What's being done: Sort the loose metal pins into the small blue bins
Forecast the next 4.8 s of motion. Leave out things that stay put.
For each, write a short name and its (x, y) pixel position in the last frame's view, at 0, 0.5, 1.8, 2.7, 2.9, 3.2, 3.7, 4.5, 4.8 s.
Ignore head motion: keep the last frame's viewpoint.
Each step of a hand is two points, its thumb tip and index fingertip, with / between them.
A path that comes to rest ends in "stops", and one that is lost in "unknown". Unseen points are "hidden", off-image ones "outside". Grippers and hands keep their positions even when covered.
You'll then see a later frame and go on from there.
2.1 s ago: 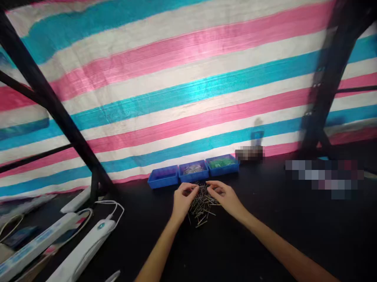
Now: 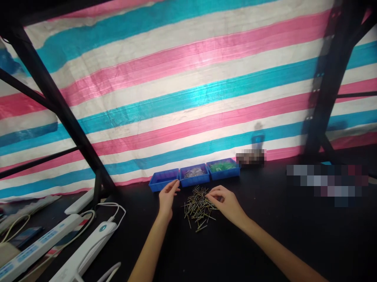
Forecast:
metal pin: (178, 181) (168, 177) hidden hidden hidden hidden hidden hidden hidden
left hand: (179, 183)/(177, 180) (169, 179)/(166, 176) (207, 207)/(207, 194) (202, 200)/(203, 190) (203, 201)/(204, 191) (195, 196)/(197, 188) (195, 197)/(198, 193) (188, 192)/(184, 203) (190, 193)/(184, 204)
right hand: (209, 196)/(208, 200) (206, 206)/(204, 210) (206, 221)/(202, 202) (208, 203)/(207, 206) (209, 203)/(208, 206) (209, 204)/(209, 206) (210, 200)/(209, 203) (213, 208)/(215, 203) (216, 211)/(217, 200)

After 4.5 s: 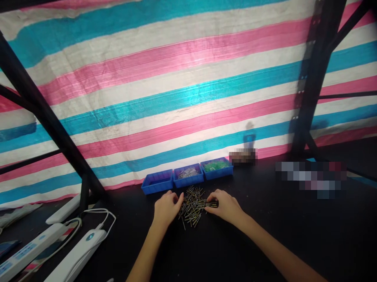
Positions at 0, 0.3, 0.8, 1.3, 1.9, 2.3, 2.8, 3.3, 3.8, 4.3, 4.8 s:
left hand: (182, 194)/(177, 205) (183, 195)/(178, 206) (189, 198)/(185, 209) (189, 198)/(186, 209) (192, 195)/(193, 197) (201, 202)/(201, 199) (200, 200)/(200, 199) (200, 206)/(203, 204) (196, 197)/(196, 195) (194, 196)/(192, 195) (202, 202)/(200, 203)
right hand: (207, 208)/(209, 203) (210, 211)/(211, 200) (209, 207)/(208, 203) (209, 205)/(207, 202) (204, 197)/(203, 190) (202, 197)/(200, 191) (202, 196)/(198, 191) (199, 202)/(199, 200) (202, 194)/(202, 195) (200, 200)/(199, 202) (201, 197)/(199, 196)

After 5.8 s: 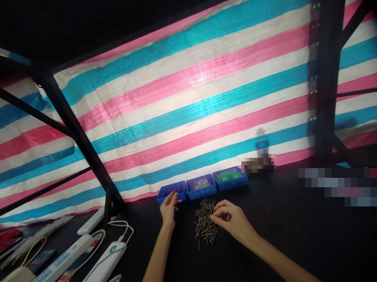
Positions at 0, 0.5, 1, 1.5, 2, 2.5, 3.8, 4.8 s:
left hand: (177, 194)/(175, 191) (178, 194)/(177, 190) (206, 214)/(208, 212) (207, 215)/(209, 216) (210, 216)/(212, 215) (215, 215)/(217, 214) (210, 211)/(211, 212) (209, 210)/(209, 210)
right hand: (213, 216)/(214, 221) (216, 218)/(214, 217) (224, 229)/(221, 213) (225, 220)/(221, 216) (220, 212)/(217, 209) (215, 212)/(211, 207) (215, 209)/(213, 211) (214, 215)/(212, 216)

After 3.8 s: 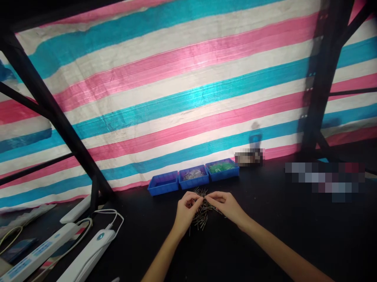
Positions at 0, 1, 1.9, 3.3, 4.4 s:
metal pin: (204, 197) (203, 200) (163, 183) hidden hidden
left hand: (202, 200)/(203, 201) (201, 199)/(201, 198) (165, 184)/(162, 182) (194, 212)/(185, 217) (199, 210)/(190, 220)
right hand: (207, 198)/(205, 200) (206, 203)/(204, 204) (206, 201)/(206, 203) (212, 209)/(213, 204) (215, 206)/(217, 204)

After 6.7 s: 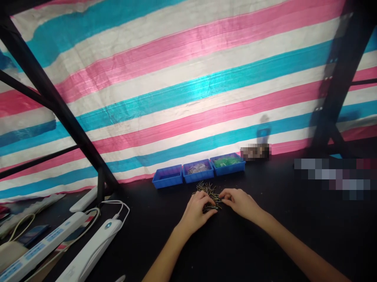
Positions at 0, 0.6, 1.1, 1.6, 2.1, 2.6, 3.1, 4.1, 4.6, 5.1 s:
metal pin: hidden (211, 193) (209, 195) (209, 192) (212, 192) (210, 192) (190, 182) hidden hidden hidden
left hand: (218, 212)/(216, 206) (210, 195)/(210, 196) (209, 195)/(209, 197) (208, 194)/(208, 194) (211, 197)/(212, 198) (208, 195)/(208, 196) (190, 184)/(189, 180) (178, 179)/(167, 171) (201, 197)/(203, 196) (208, 208)/(207, 204)
right hand: (225, 200)/(221, 199) (214, 193)/(211, 195) (210, 200)/(208, 199) (212, 193)/(211, 195) (213, 191)/(211, 191) (214, 192)/(212, 192) (212, 195)/(211, 197) (212, 199)/(212, 202) (215, 215)/(212, 196) (215, 209)/(213, 201)

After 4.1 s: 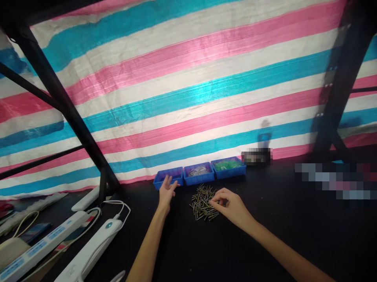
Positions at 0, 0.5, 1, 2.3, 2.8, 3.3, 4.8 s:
pile of metal pins: (204, 204) (208, 203) (209, 201) (211, 206) stops
metal pin: hidden hidden hidden hidden (210, 197) (210, 195) (174, 179)
left hand: (179, 181)/(169, 172) (201, 199)/(203, 199) (208, 210)/(207, 207) (212, 209)/(213, 207) (213, 204)/(213, 206) (208, 197)/(209, 197) (177, 182)/(175, 178)
right hand: (212, 201)/(212, 205) (215, 218)/(213, 199) (216, 212)/(213, 204) (215, 200)/(213, 201) (212, 198)/(209, 197) (213, 197)/(210, 199) (216, 193)/(212, 194)

